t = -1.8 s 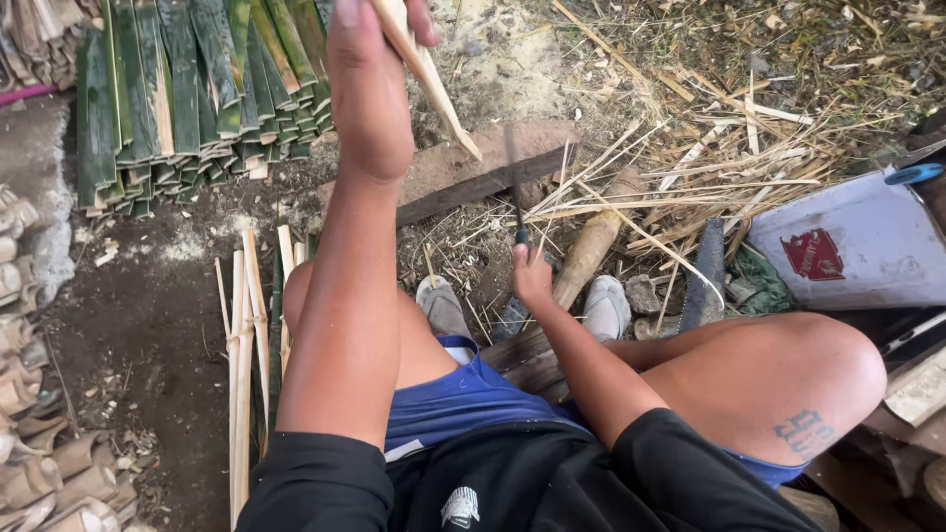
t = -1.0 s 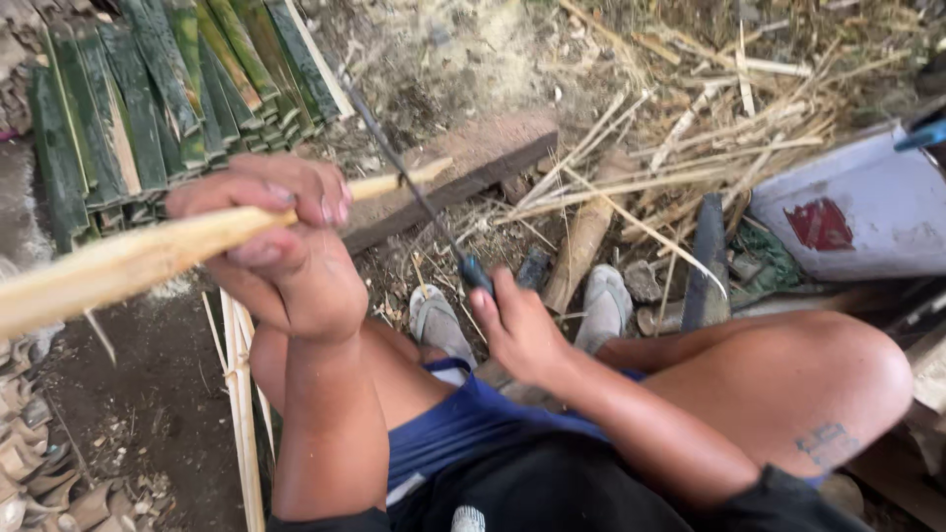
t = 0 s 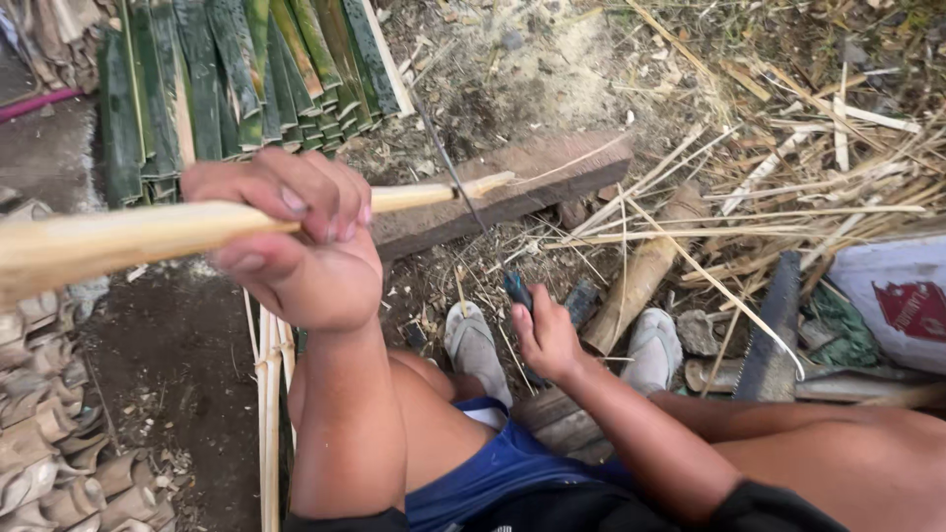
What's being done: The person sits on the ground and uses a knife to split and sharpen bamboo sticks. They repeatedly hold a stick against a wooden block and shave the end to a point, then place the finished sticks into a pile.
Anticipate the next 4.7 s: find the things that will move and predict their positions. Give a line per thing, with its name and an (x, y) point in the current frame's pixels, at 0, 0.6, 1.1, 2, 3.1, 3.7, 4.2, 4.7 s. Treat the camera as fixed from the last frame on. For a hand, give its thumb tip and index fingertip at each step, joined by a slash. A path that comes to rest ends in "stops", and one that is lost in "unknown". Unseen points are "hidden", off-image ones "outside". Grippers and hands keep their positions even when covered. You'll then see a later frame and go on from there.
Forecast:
long knife with dark blue handle: (470, 207) (471, 211) (525, 233) (470, 182) (485, 174) (510, 191) (529, 201) (530, 218)
split bamboo strip with green back: (259, 219) (254, 215) (237, 166) (288, 247) (319, 119) (311, 115) (260, 93) (292, 271)
left hand: (240, 255)/(285, 197) (226, 234)/(271, 187) (216, 204)/(252, 182) (295, 275)/(323, 231) (376, 151)/(392, 135) (361, 120)/(378, 117) (260, 90)/(277, 81) (334, 255)/(337, 246)
right hand: (517, 301)/(524, 286) (497, 274)/(509, 259) (536, 291)/(550, 301) (497, 290)/(512, 285) (515, 287)/(521, 286) (516, 263)/(527, 274) (539, 265)/(546, 273) (555, 295)/(572, 283)

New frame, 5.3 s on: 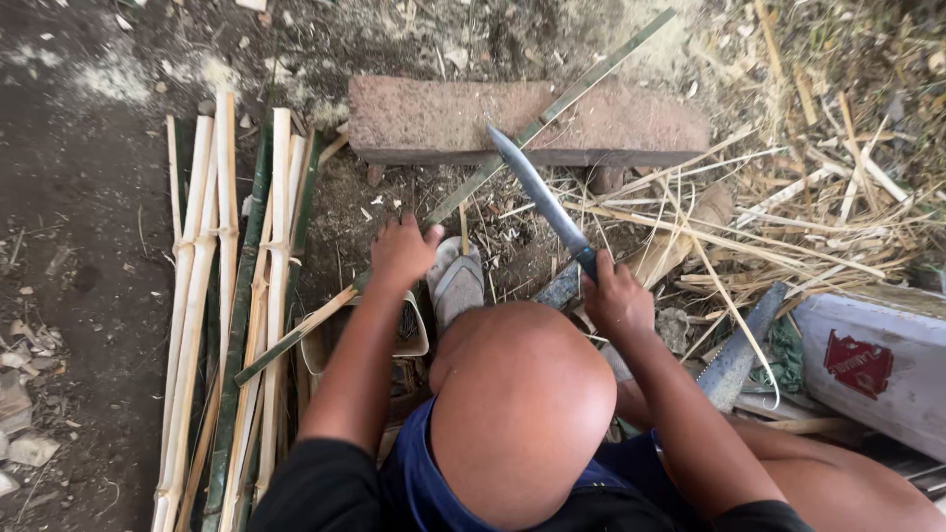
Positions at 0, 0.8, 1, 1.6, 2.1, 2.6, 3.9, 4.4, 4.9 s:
long knife with dark blue handle: (544, 202) (531, 165) (591, 131) (517, 202) (422, 146) (380, 195) (551, 124) (580, 154) (614, 132)
split bamboo strip with green back: (451, 204) (440, 250) (439, 259) (442, 258) (296, 327) (237, 429) hidden hidden hidden
split bamboo strip with green back: hidden hidden hidden hidden hidden (303, 459) (71, 201) outside (534, 24)
left hand: (437, 225)/(417, 217) (433, 267)/(426, 277) (425, 285)/(415, 297) (424, 288)/(414, 304) (287, 364)/(280, 381) (299, 484)/(301, 482) (93, 229)/(93, 237) unknown
right hand: (585, 280)/(604, 253) (583, 228)/(607, 231) (609, 207)/(631, 216) (597, 224)/(620, 222) (508, 201)/(528, 197) (467, 213)/(488, 203) (544, 206)/(569, 195) (575, 274)/(589, 250) (606, 340)/(632, 298)

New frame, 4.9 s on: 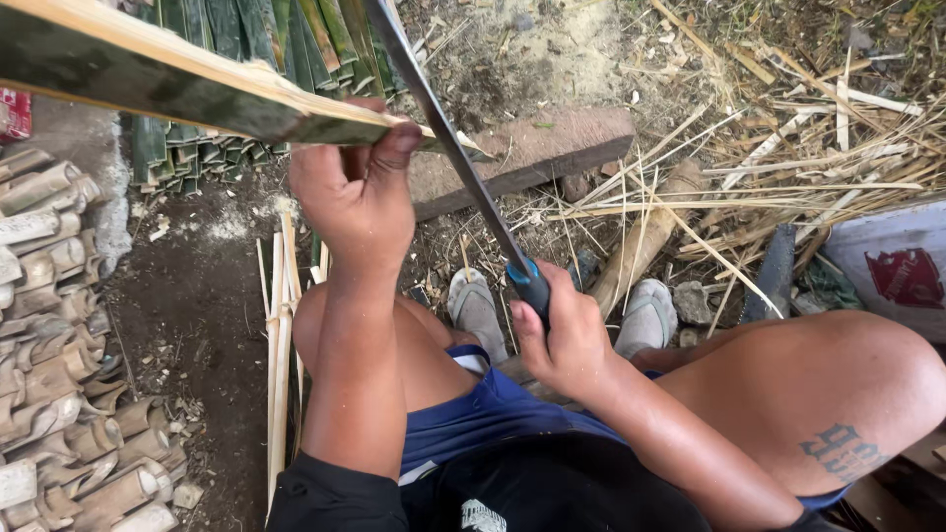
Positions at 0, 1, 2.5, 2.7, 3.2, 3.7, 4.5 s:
long knife with dark blue handle: (458, 155) (434, 117) (501, 168) (502, 161) (524, 212) (465, 157) (463, 152)
split bamboo strip with green back: (303, 118) (329, 113) (337, 67) (330, 54) (306, 49) (352, 120) (322, 101)
left hand: (410, 146)/(382, 122) (444, 125)/(413, 111) (404, 73)/(413, 80) (398, 70)/(408, 84) (272, 26)/outside (358, 146)/(390, 104) (337, 119)/(357, 82)
right hand: (518, 300)/(532, 264) (515, 250)/(533, 235) (511, 248)/(528, 253) (515, 246)/(529, 247) (536, 269)/(544, 276) (524, 308)/(540, 269) (507, 276)/(521, 264)

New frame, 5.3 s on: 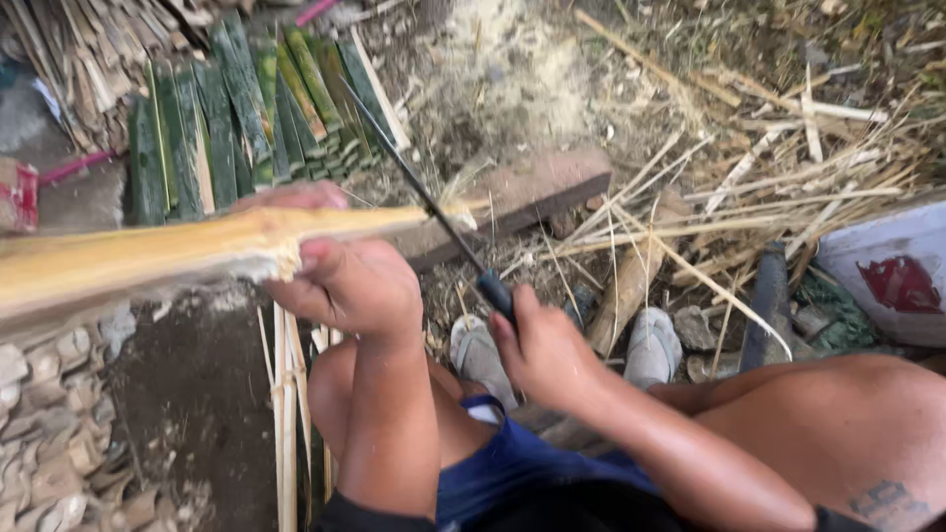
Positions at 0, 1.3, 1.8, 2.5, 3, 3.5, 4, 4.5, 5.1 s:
long knife with dark blue handle: (429, 204) (437, 204) (427, 172) (510, 238) (482, 254) (433, 273) (427, 282) (426, 285) (377, 315)
split bamboo strip with green back: (281, 239) (271, 174) (276, 155) (288, 125) (243, 248) (312, 421) (308, 418) (286, 436) (300, 433)
left hand: (308, 258)/(265, 208) (302, 197)/(335, 174) (336, 183)/(369, 168) (332, 145)/(360, 150) (274, 237)/(244, 204) (298, 374)/(299, 357) (290, 377)/(287, 363) (295, 387)/(288, 379) (308, 380)/(298, 381)
right hand: (493, 332)/(511, 318) (481, 281)/(495, 262) (489, 277)/(501, 267) (517, 286)/(528, 291) (520, 352)/(536, 321) (476, 370)/(499, 353) (489, 383)/(505, 360) (502, 380)/(512, 354) (480, 392)/(486, 362)

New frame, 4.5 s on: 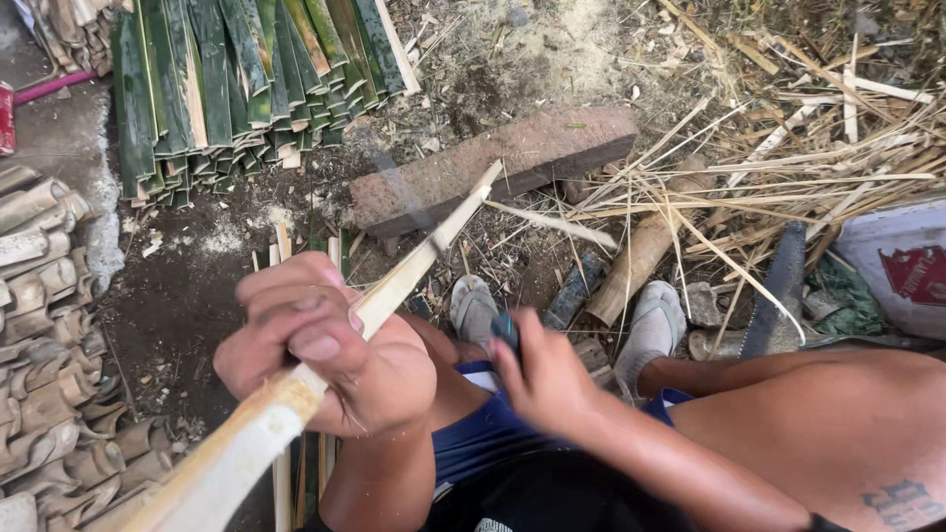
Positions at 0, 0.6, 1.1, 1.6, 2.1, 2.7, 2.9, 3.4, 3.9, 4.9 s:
long knife with dark blue handle: (436, 239) (385, 266) (429, 241) (487, 203) (481, 192) (443, 236) (464, 212) (459, 228) (521, 227) (460, 223)
split bamboo strip with green back: (303, 384) (316, 382) (314, 317) (314, 308) (346, 284) (331, 284) (337, 284) (333, 289) (209, 151) (259, 308)
left hand: (317, 332)/(305, 324) (328, 327)/(314, 327) (366, 268)/(359, 260) (358, 267)/(353, 260) (393, 231)/(392, 241) (353, 235)/(368, 253) (353, 235)/(363, 248) (352, 237)/(359, 253) (226, 152)/(245, 137) (303, 318)/(296, 278)
right hand: (507, 343)/(518, 318) (486, 353)/(493, 323) (486, 304)/(499, 282) (503, 261)/(519, 258) (495, 265)/(514, 257) (486, 292)/(498, 277) (484, 283)/(502, 270) (502, 273)/(516, 264) (537, 288)/(553, 273) (479, 306)/(493, 286)

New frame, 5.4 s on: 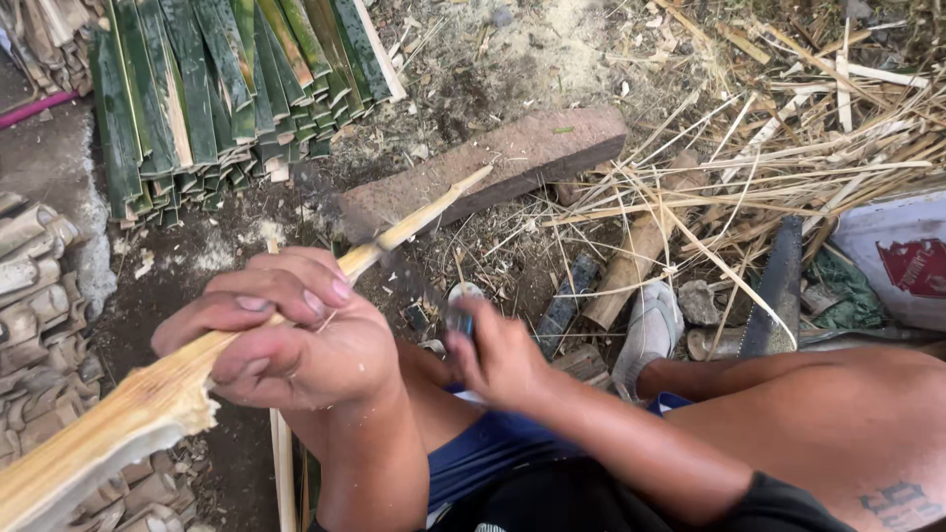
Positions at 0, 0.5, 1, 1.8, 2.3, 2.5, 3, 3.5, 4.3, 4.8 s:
long knife with dark blue handle: (392, 254) (447, 192) (440, 222) (511, 213) (420, 208) (397, 209) (480, 175) (513, 196) (411, 191) (505, 190)
split bamboo strip with green back: (207, 362) (190, 336) (228, 312) (94, 212) (151, 295) (145, 255) (162, 233) (133, 193) (163, 284) (110, 298)
left hand: (219, 362)/(239, 309) (246, 309)/(272, 286) (251, 313)/(283, 274) (104, 248)/(132, 180) (127, 333)/(131, 243) (207, 228)/(230, 206) (226, 237)/(249, 203) (153, 228)/(194, 171) (235, 282)/(249, 242) (217, 282)/(242, 251)
right hand: (457, 311)/(467, 280) (472, 281)/(487, 267) (479, 268)/(488, 248) (525, 266)/(541, 254) (438, 277)/(450, 251) (454, 281)/(459, 254) (486, 241)/(498, 240) (523, 249)/(538, 246) (469, 279)/(473, 258) (516, 237)/(534, 225)

